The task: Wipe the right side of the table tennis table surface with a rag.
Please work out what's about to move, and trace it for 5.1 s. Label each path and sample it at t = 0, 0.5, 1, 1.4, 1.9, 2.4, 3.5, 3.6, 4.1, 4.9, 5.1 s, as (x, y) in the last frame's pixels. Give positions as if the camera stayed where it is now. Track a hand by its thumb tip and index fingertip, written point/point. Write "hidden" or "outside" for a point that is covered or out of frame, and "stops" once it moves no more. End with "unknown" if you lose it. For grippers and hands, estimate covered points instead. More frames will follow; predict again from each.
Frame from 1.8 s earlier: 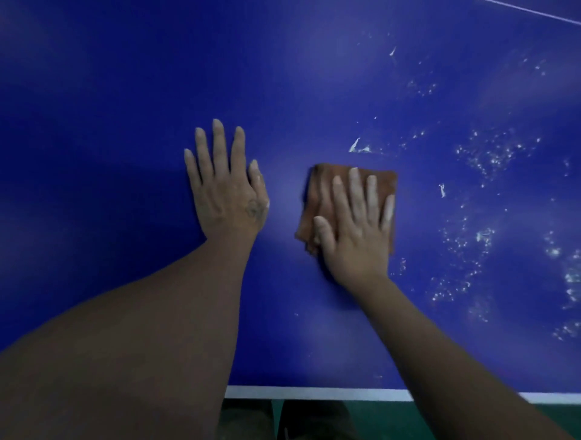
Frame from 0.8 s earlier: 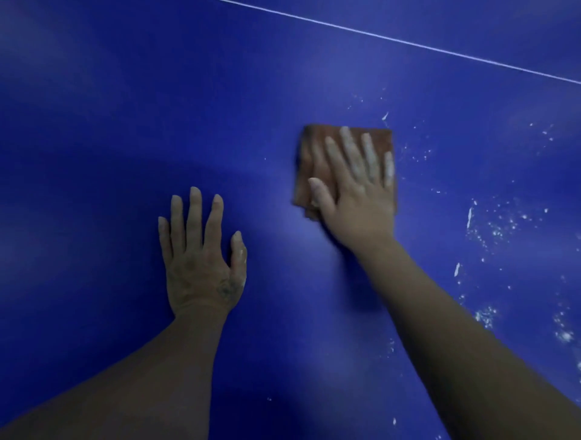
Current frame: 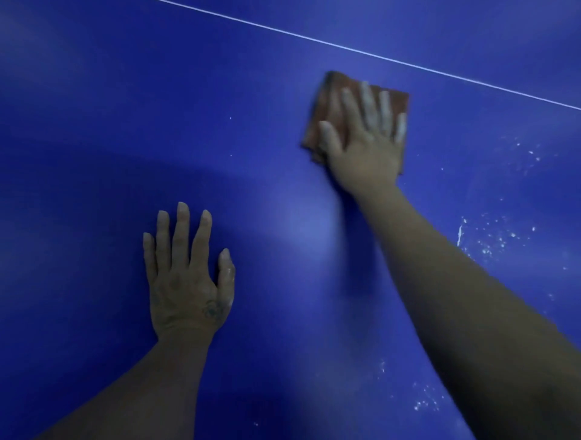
folded brown rag: (358, 124) (314, 134) (436, 127) (273, 186) (378, 108) (287, 133) (273, 297) (259, 375) (294, 409) outside outside
left hand: (220, 250)/(196, 212) (220, 250)/(196, 212) (219, 249)/(196, 212) (213, 248)/(194, 219) (211, 247)/(195, 222) (210, 250)/(194, 233) (151, 331)/(122, 296) (151, 331)/(122, 295) (147, 338)/(127, 300) (272, 428)/(236, 389) (273, 430)/(238, 390)
right hand: (327, 125)/(350, 92) (280, 135)/(300, 103) (412, 119)/(441, 99) (241, 193)/(254, 158) (349, 101)/(373, 78) (252, 132)/(272, 100) (243, 301)/(261, 262) (228, 381)/(240, 338) (263, 402)/(292, 365) outside outside

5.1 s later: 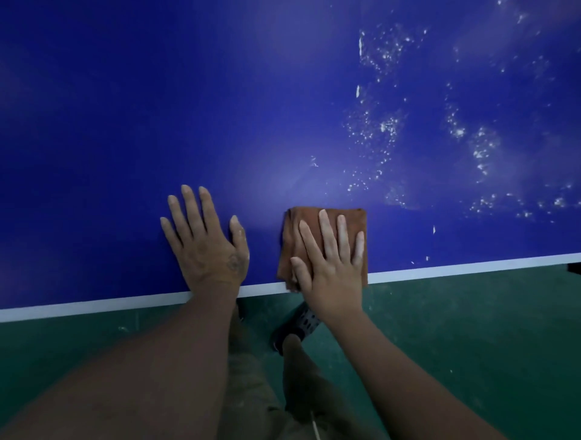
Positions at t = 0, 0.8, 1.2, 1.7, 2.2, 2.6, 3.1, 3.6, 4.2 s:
folded brown rag: (324, 249) (300, 209) (392, 189) (337, 225) (383, 224) (319, 167) (352, 155) (406, 121) (357, 97)
left hand: (229, 218)/(192, 192) (224, 219)/(193, 190) (223, 219)/(193, 191) (223, 219)/(193, 191) (223, 219)/(193, 191) (222, 220)/(192, 191) (220, 212)/(191, 189) (288, 90)/(268, 66) (288, 92)/(266, 66)
right hand: (299, 254)/(308, 222) (273, 217)/(280, 184) (370, 191)/(384, 161) (314, 234)/(319, 202) (358, 225)/(372, 195) (299, 179)/(297, 146) (326, 159)/(341, 129) (386, 123)/(401, 96) (336, 107)/(340, 74)

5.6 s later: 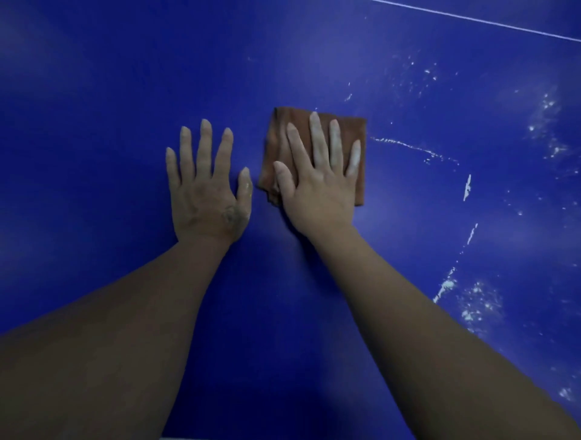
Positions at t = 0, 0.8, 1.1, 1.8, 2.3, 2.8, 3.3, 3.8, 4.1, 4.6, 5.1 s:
folded brown rag: (315, 158) (285, 100) (408, 98) (371, 44) (333, 61) (464, 69) (462, 101) (385, 161) (485, 188) (372, 205) (407, 235)
left hand: (243, 168)/(219, 127) (241, 168)/(216, 128) (241, 166)/(217, 127) (241, 167)/(218, 134) (240, 167)/(217, 133) (241, 166)/(217, 133) (244, 166)/(220, 132) (252, 196)/(224, 157) (258, 255)/(235, 214) stops
right hand: (285, 161)/(300, 125) (251, 105)/(263, 70) (378, 95)/(402, 66) (344, 46)/(360, 13) (304, 64)/(321, 31) (435, 56)/(465, 39) (434, 102)/(455, 73) (356, 169)/(364, 133) (459, 172)/(490, 157) (346, 219)/(348, 180) (380, 221)/(415, 200)

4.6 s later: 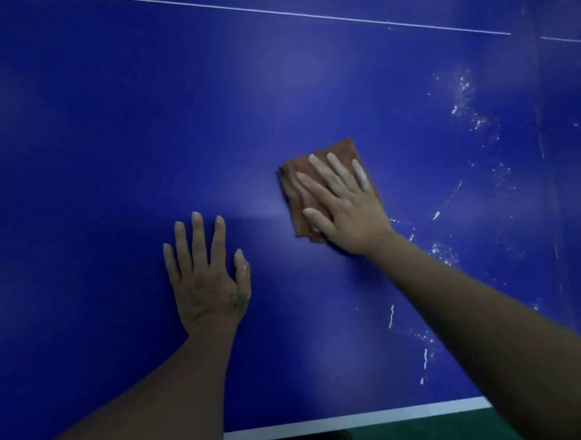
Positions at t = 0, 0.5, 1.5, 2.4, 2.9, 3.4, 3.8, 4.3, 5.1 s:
folded brown rag: (330, 191) (365, 212) (363, 248) (406, 275) (362, 327) (331, 342) (437, 377) (389, 406) (450, 397)
left hand: (234, 252)/(209, 219) (233, 251)/(209, 218) (236, 279)/(220, 243) (234, 320)/(219, 283) (231, 319)/(219, 287) (233, 318)/(220, 286) (235, 321)/(223, 288) (260, 332)/(227, 298) (338, 336)/(313, 302)
right hand: (310, 206)/(307, 172) (340, 203)/(367, 181) (338, 253)/(347, 217) (381, 273)/(403, 246) (336, 341)/(340, 302) (300, 351)/(314, 312) (410, 380)/(421, 342) (363, 417)/(369, 380) (428, 404)/(430, 367)

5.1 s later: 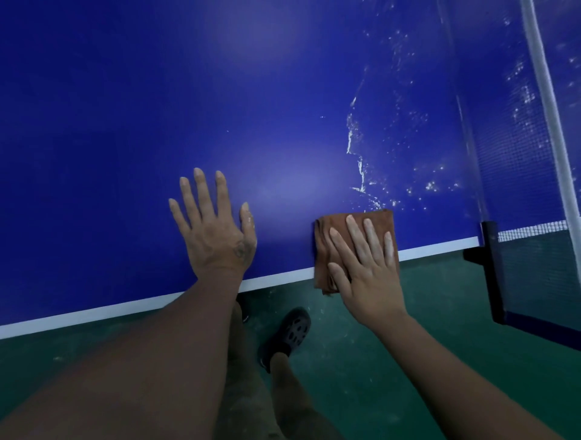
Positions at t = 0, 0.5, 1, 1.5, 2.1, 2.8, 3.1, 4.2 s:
folded brown rag: (356, 250) (339, 231) (329, 146) (260, 143) (302, 127) (350, 115) (317, 51) outside
left hand: (240, 205)/(209, 174) (238, 203)/(210, 173) (233, 205)/(206, 178) (227, 212)/(201, 183) (229, 207)/(200, 181) (252, 95)/(230, 74) (258, 36)/(228, 22) (253, 53)/(230, 25)
right hand: (337, 260)/(337, 229) (318, 238)/(321, 206) (308, 151)/(315, 119) (239, 154)/(238, 123) (279, 132)/(290, 101) (328, 120)/(337, 91) (294, 62)/(295, 31) (282, 1)/outside

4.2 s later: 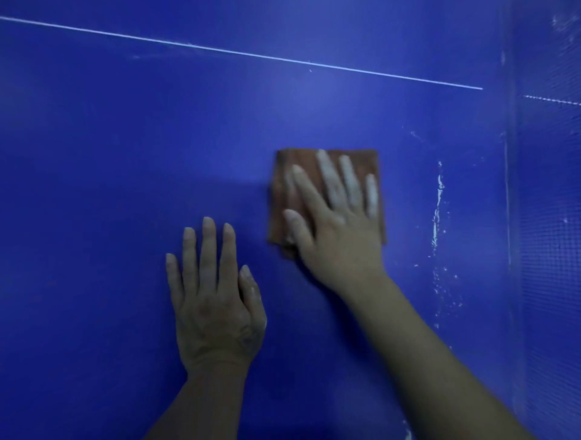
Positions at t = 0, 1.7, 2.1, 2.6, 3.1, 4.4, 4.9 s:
folded brown rag: (327, 201) (405, 194) (447, 119) (448, 220) (460, 286) (449, 342) (458, 234)
left hand: (238, 269)/(217, 229) (237, 266)/(215, 227) (238, 268)/(216, 230) (239, 266)/(216, 227) (244, 271)/(219, 233) (273, 384)/(244, 338) (273, 382)/(245, 338)
right hand: (294, 209)/(304, 170) (375, 194)/(393, 151) (416, 125)/(430, 89) (417, 230)/(430, 183) (430, 292)/(448, 244) (414, 349)/(433, 297) (426, 240)/(444, 191)

